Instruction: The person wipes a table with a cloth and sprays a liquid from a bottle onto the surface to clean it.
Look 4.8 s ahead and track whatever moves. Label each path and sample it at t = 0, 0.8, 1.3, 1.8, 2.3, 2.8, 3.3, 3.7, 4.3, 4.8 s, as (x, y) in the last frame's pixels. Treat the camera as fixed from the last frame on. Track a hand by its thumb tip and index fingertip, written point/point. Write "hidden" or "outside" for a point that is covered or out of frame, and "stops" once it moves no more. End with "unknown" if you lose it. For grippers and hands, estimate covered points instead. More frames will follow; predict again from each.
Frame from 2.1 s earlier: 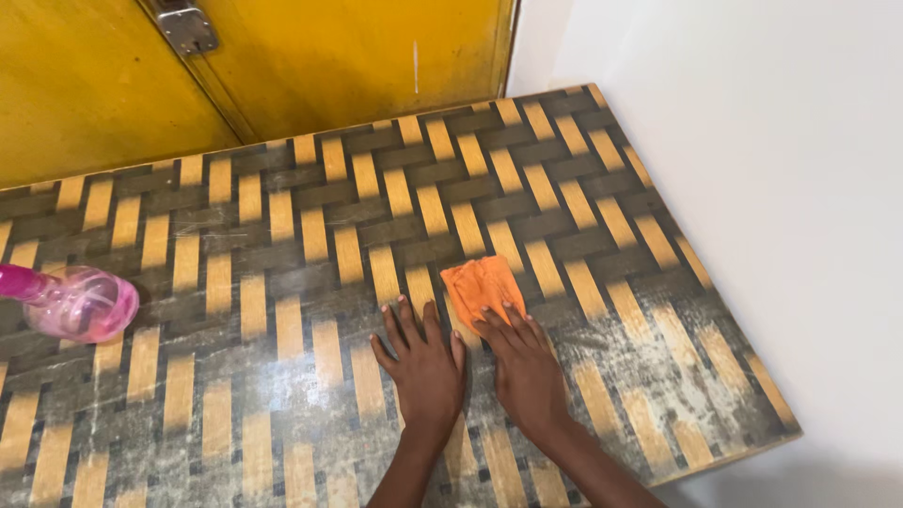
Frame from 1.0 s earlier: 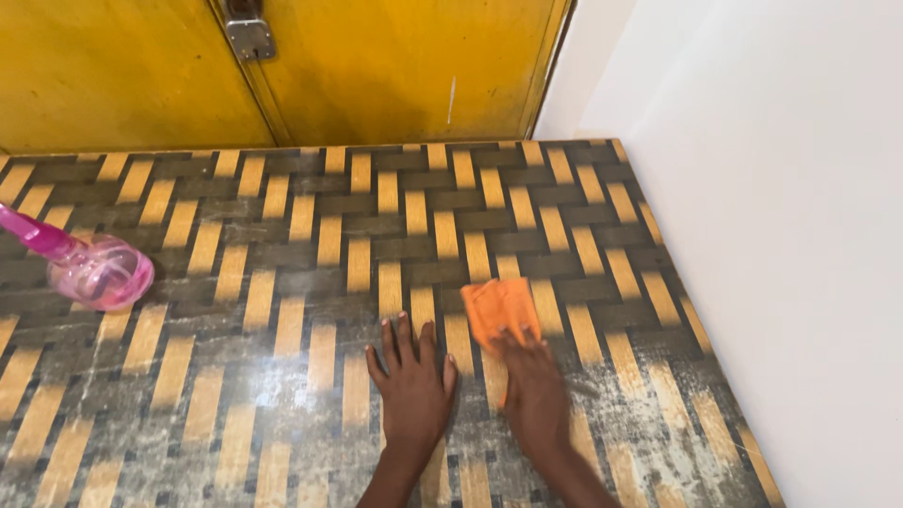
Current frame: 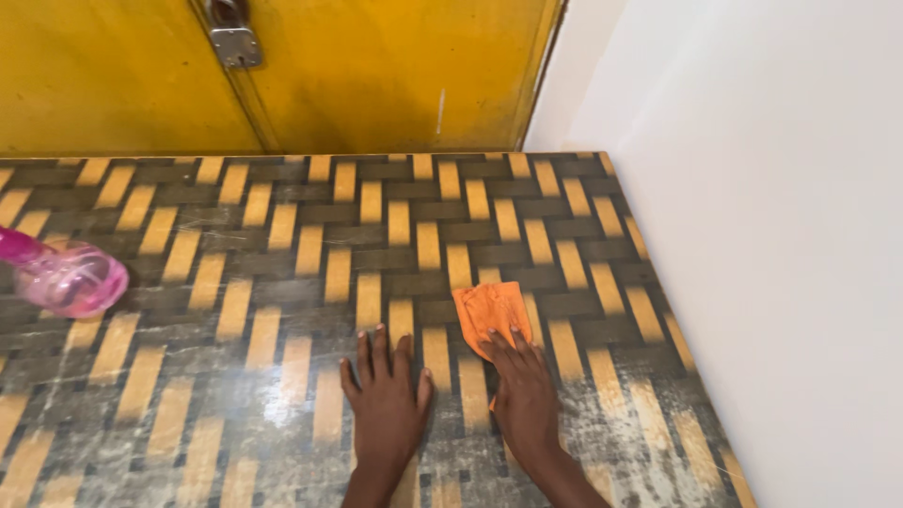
orange cloth: (492, 316) (508, 283) (567, 221) (538, 152) (593, 162) (525, 162) (537, 164) (514, 181) (523, 180) (522, 188)
left hand: (425, 372)/(401, 338) (405, 352)/(380, 327) (502, 263)/(483, 233) (507, 171)/(483, 145) (504, 174)/(484, 148) (512, 169)/(494, 152) (512, 171)/(495, 148) (522, 158)/(495, 130) (540, 191)/(534, 166) (542, 210)/(533, 180)
right hand: (508, 369)/(489, 342) (523, 327)/(513, 304) (564, 258)/(556, 227) (540, 184)/(531, 160) (588, 182)/(586, 159) (525, 178)/(518, 156) (544, 160)/(546, 139) (545, 164)/(548, 143) (547, 182)/(563, 160) (547, 187)/(558, 162)

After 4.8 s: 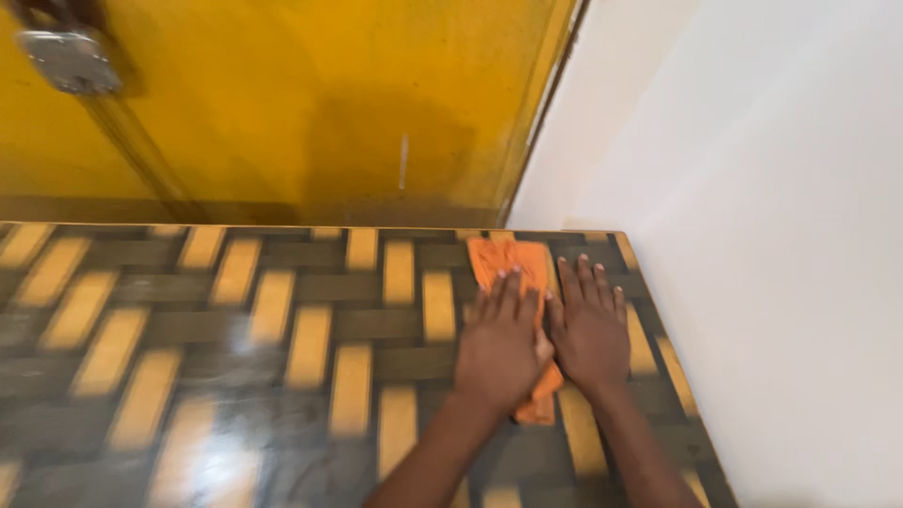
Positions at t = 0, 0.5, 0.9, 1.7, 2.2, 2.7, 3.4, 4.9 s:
orange cloth: (514, 296) (488, 444) outside outside outside outside outside outside
left hand: (542, 332)/(529, 285) outside/(512, 443) outside outside outside outside outside outside
right hand: (548, 294)/(564, 256) (538, 458)/(542, 399) outside/(543, 501) outside outside outside outside outside

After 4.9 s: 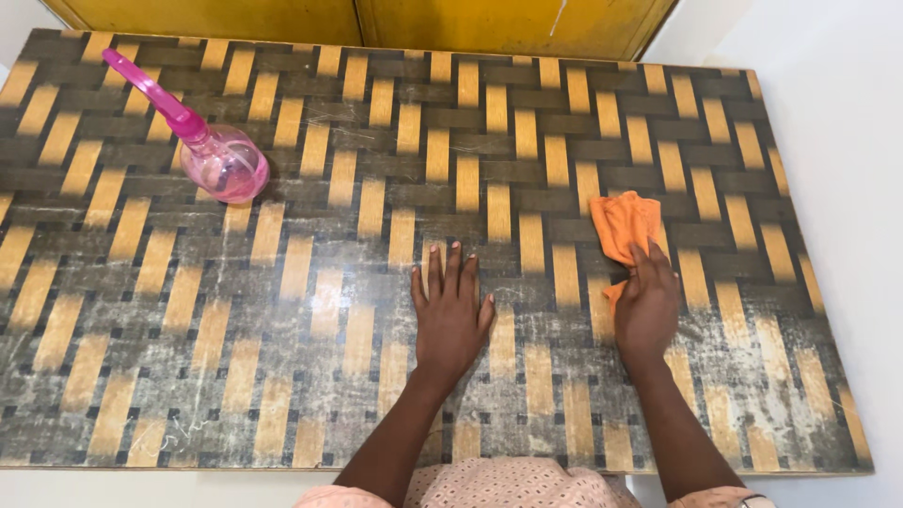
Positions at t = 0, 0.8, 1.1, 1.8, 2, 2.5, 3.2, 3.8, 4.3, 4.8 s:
orange cloth: (626, 230) (550, 252) (485, 250) (579, 223) (581, 228) (529, 233) (502, 226) (401, 240) (511, 231) (389, 238)
left hand: (488, 295)/(470, 256) (481, 299)/(462, 258) (481, 298)/(461, 259) (485, 297)/(469, 255) (487, 295)/(470, 256) (438, 273)/(410, 230) (384, 266)/(354, 225) (392, 275)/(362, 228) (388, 273)/(362, 228) (380, 273)/(354, 229)
right hand: (637, 271)/(633, 244) (545, 318)/(547, 275) (492, 309)/(484, 279) (589, 269)/(587, 235) (596, 278)/(590, 242) (529, 292)/(524, 253) (506, 270)/(509, 244) (419, 302)/(408, 263) (516, 282)/(518, 246) (401, 305)/(386, 265)

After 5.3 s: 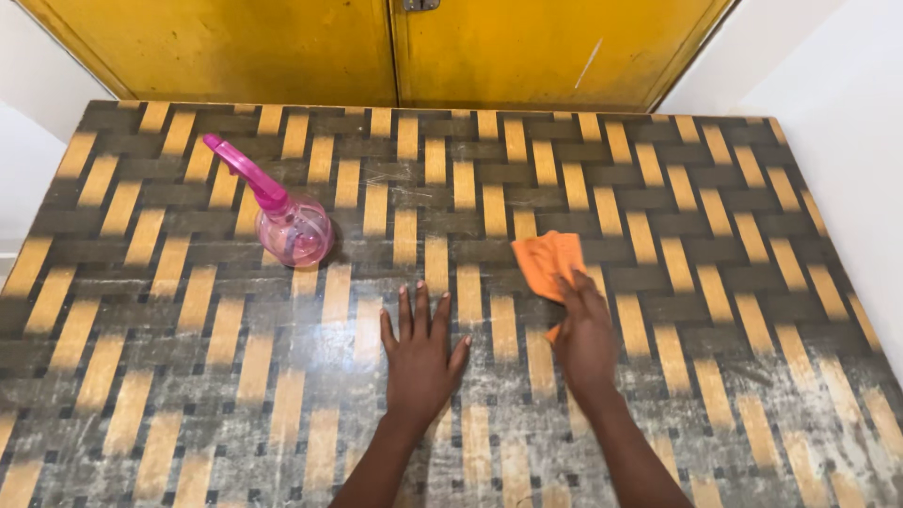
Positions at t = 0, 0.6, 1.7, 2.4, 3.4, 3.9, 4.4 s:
orange cloth: (550, 265) (473, 292) (434, 309) (438, 308) (646, 338) (630, 235) (641, 246)
pink spray bottle: (284, 219) (284, 219) (284, 219) (385, 260) (466, 333) (520, 337) (544, 318)
left hand: (466, 339)/(443, 297) (465, 333)/(445, 295) (352, 300)/(288, 255) (408, 234)/(397, 210) (529, 315)/(525, 303) (586, 319)/(584, 301) (602, 279)/(596, 267)
right hand: (576, 314)/(563, 280) (504, 349)/(483, 312) (457, 361)/(445, 326) (465, 356)/(449, 322) (636, 385)/(651, 355) (630, 273)/(633, 247) (656, 288)/(662, 257)

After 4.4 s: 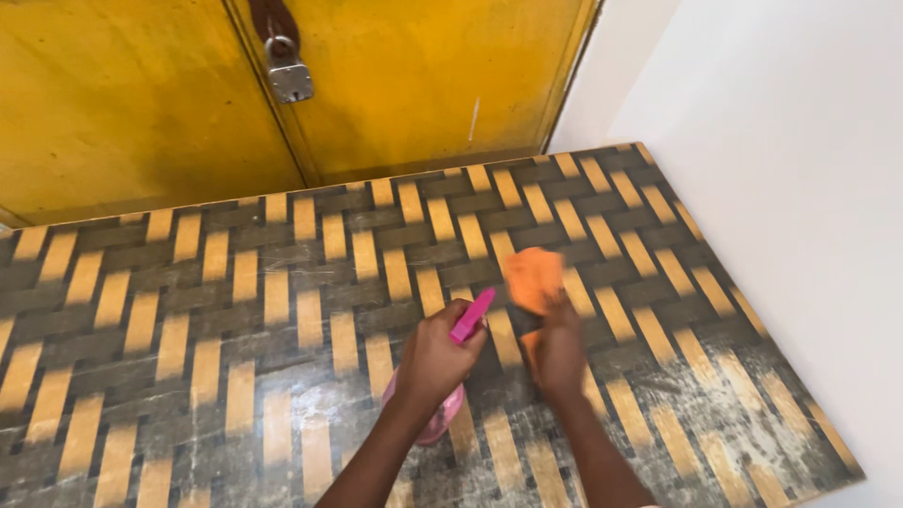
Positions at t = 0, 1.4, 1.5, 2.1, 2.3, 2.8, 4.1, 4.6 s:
orange cloth: (533, 281) (474, 307) (468, 309) (714, 295) (711, 293) (657, 265) (717, 311) (516, 329)
pink spray bottle: (440, 373) (436, 374) (462, 373) (572, 363) (572, 362) (563, 355) (561, 364) (557, 355)
left hand: (481, 325)/(477, 314) (492, 334)/(483, 316) (526, 335)/(511, 323) (647, 335)/(637, 325) (649, 339)/(638, 336) (627, 315)/(617, 319) (624, 327)/(611, 317) (611, 314)/(598, 304)
right hand: (555, 319)/(553, 289) (479, 394)/(477, 361) (499, 380)/(502, 348) (722, 337)/(723, 309) (719, 337)/(719, 308) (670, 301)/(664, 278) (726, 362)/(722, 327) (583, 382)/(574, 359)

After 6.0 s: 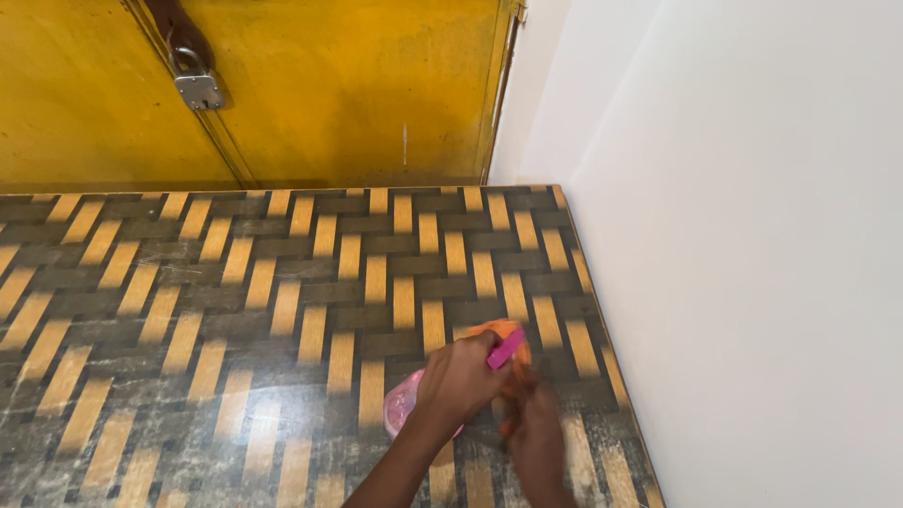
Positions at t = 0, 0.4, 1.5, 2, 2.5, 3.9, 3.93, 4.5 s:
orange cloth: (494, 339) (462, 310) (573, 345) (508, 371) (493, 375) (483, 368) (475, 373) (505, 377)
pink spray bottle: (440, 387) (423, 397) (424, 395) (413, 405) (394, 428) (400, 414) (400, 415) (369, 432)
left hand: (506, 360)/(497, 354) (478, 349)/(467, 346) (474, 346)/(469, 338) (459, 361)/(457, 350) (424, 389)/(421, 372) (428, 384)/(424, 359) (428, 385)/(425, 359) (415, 386)/(414, 387)
right hand: (516, 419)/(515, 372) (495, 351)/(487, 324) (575, 399)/(578, 364) (502, 440)/(507, 400) (518, 428)/(508, 392) (496, 423)/(487, 390) (487, 428)/(476, 394) (534, 429)/(523, 396)

